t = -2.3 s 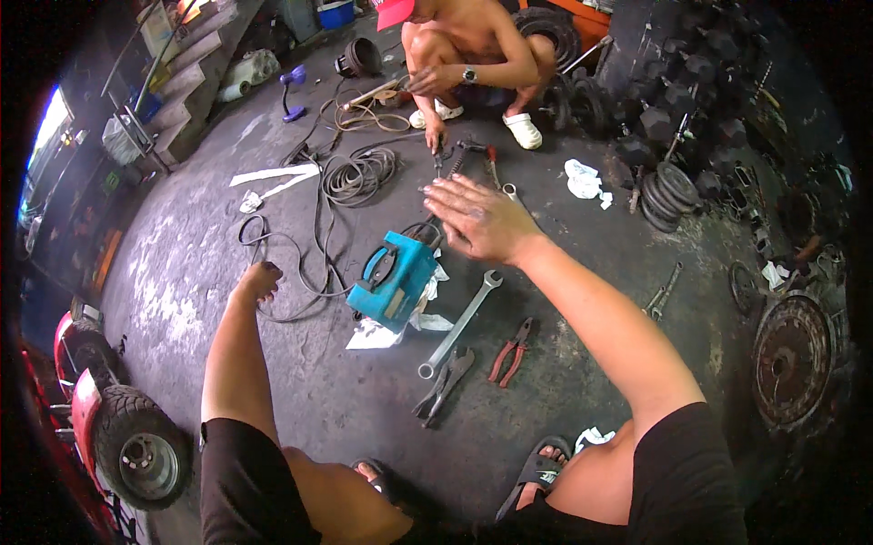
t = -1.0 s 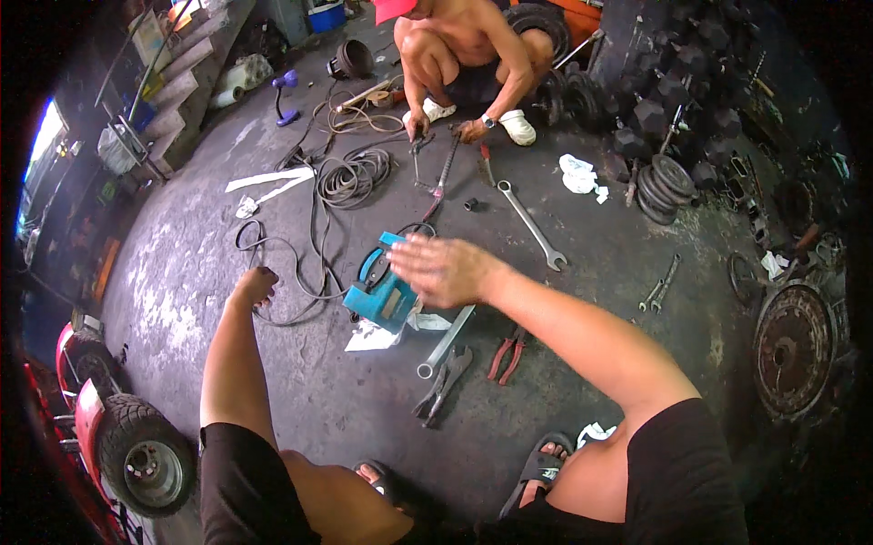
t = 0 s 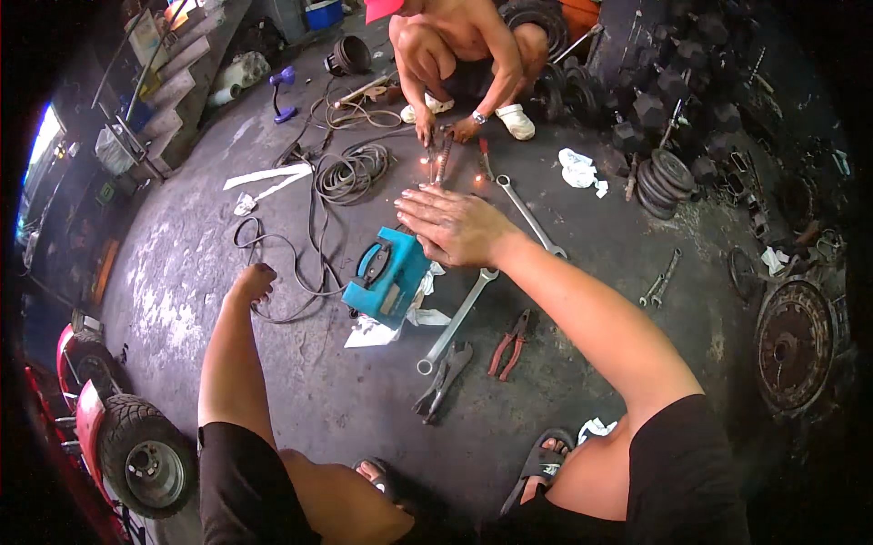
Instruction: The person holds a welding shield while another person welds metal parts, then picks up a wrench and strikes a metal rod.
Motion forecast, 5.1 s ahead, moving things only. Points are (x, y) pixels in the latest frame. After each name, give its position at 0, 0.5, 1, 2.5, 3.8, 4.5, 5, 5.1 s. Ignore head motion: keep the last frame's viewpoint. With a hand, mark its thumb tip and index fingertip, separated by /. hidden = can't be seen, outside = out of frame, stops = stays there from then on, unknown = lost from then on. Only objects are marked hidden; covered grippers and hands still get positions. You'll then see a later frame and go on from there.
left hand: (274, 278)/(274, 278) (273, 274)/(272, 276) (255, 279)/(260, 284) stops
right hand: (420, 241)/(404, 214) (420, 239)/(408, 218) (427, 242)/(424, 230) (423, 244)/(428, 233) (427, 251)/(408, 227) (430, 247)/(427, 231) stops

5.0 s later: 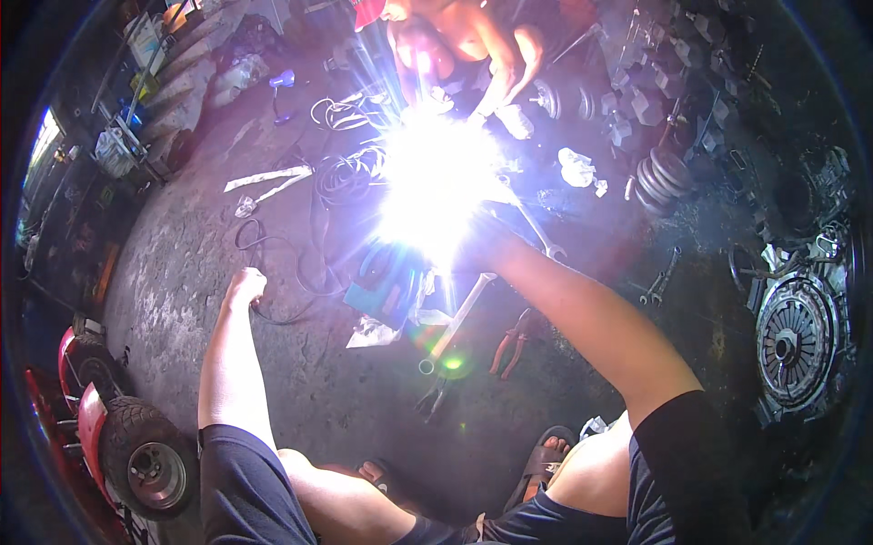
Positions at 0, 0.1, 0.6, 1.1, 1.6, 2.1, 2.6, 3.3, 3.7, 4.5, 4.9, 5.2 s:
right hand: (430, 248)/(433, 238) (430, 247)/(432, 236) (427, 260)/(415, 237) (417, 262)/(395, 233) (420, 260)/(400, 233) (428, 228)/(412, 202) (427, 237)/(408, 213) (429, 244)/(412, 218) (427, 247)/(409, 217) (425, 241)/(405, 214) (430, 238)/(404, 214) (429, 242)/(409, 219)

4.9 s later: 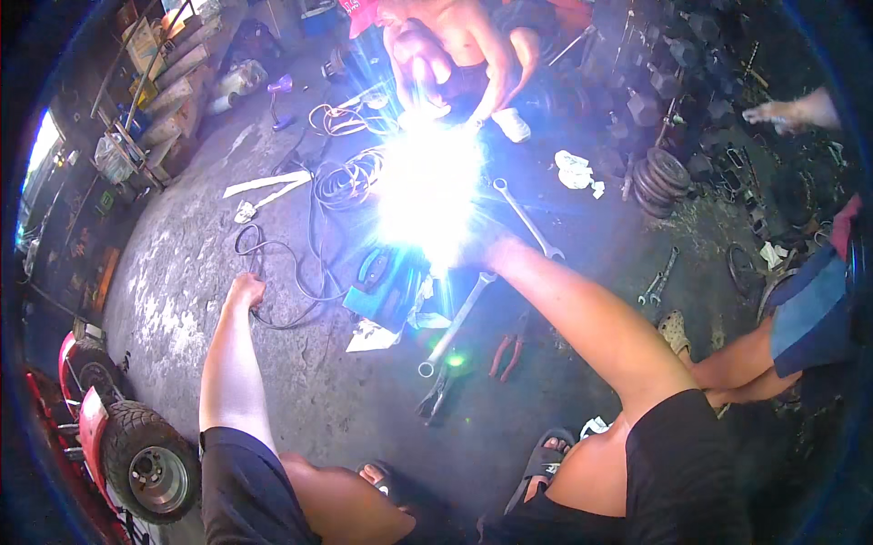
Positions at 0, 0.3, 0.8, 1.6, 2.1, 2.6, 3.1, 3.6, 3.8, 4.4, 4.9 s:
left hand: (257, 290)/(259, 289) (256, 290)/(259, 292) (259, 293)/(261, 293) (259, 294)/(260, 293) (255, 299)/(255, 295) (256, 299)/(256, 298) (261, 299)/(259, 300) (248, 260)/(245, 264) (251, 203)/(246, 203) (449, 365)/(453, 337) (445, 361)/(438, 342)
right hand: (427, 241)/(401, 218) (426, 245)/(407, 222) (423, 247)/(403, 219) (425, 246)/(411, 221) (422, 242)/(405, 217) (421, 244)/(402, 219) (433, 341)/(415, 325) (589, 225)/(590, 211) (619, 225)/(621, 211) (568, 229)/(565, 219) (495, 236)/(496, 213)

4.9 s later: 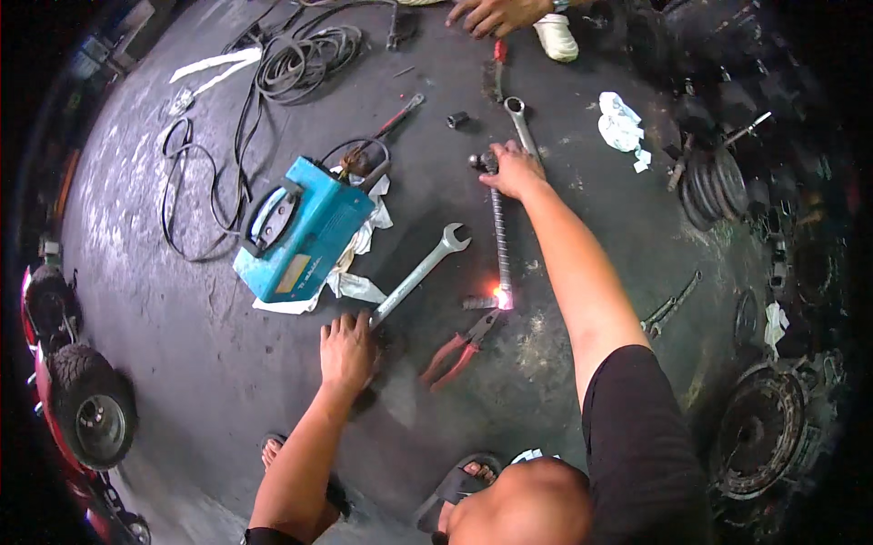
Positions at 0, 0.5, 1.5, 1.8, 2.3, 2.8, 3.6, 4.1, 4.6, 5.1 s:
ball-peen hammer with rebar handle: (499, 232) (522, 254) (576, 379) (588, 382) (579, 392) (585, 401) (586, 406) (585, 407) (580, 405) (576, 408)
large silver combination wrench: (409, 282) (409, 282) (409, 282) (405, 278) (418, 287) (500, 334) (505, 328) stops
red-handled pliers: (458, 350) (458, 350) (459, 383) (483, 425) stops
left hand: (370, 343)/(364, 317) (373, 341)/(365, 317) (434, 382)/(433, 357) (387, 356)/(378, 319) (401, 352)/(391, 332) (467, 398)/(469, 365) (470, 394)/(480, 354) (461, 401)/(481, 353) stops
right hand: (485, 177)/(496, 144) (520, 192)/(535, 171) (615, 344)/(638, 323) (609, 353)/(632, 339) (597, 361)/(621, 349) (596, 347)/(623, 331) (594, 352)/(621, 338) (592, 355)/(621, 343) (587, 362)/(614, 350) (584, 364)/(612, 353)

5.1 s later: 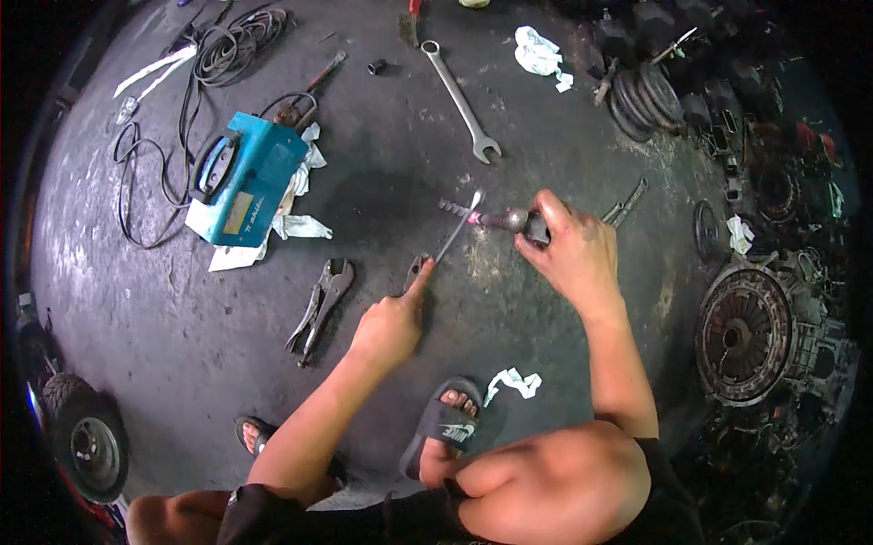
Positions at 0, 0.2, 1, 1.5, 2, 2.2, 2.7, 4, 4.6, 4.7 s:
ball-peen hammer with rebar handle: (498, 221) (495, 221) (496, 222) (493, 269) (490, 268) (494, 255) (510, 217) (550, 226) (549, 234) (550, 235)
left hand: (420, 309)/(423, 260) (414, 310)/(421, 262) (415, 308)/(424, 263) (417, 317)/(420, 270) (410, 328)/(416, 275) (410, 328)/(417, 273) (416, 316)/(425, 270) (439, 310)/(436, 271) (446, 309)/(438, 268) (449, 314)/(442, 272)
right hand: (522, 235)/(546, 214) (523, 234)/(546, 213) (522, 236)/(546, 215) (506, 323)/(511, 312) (498, 329)/(508, 319) (501, 311)/(520, 291) (533, 221)/(555, 201) (605, 225)/(612, 233) (605, 242)/(613, 248) (606, 243)/(612, 250)

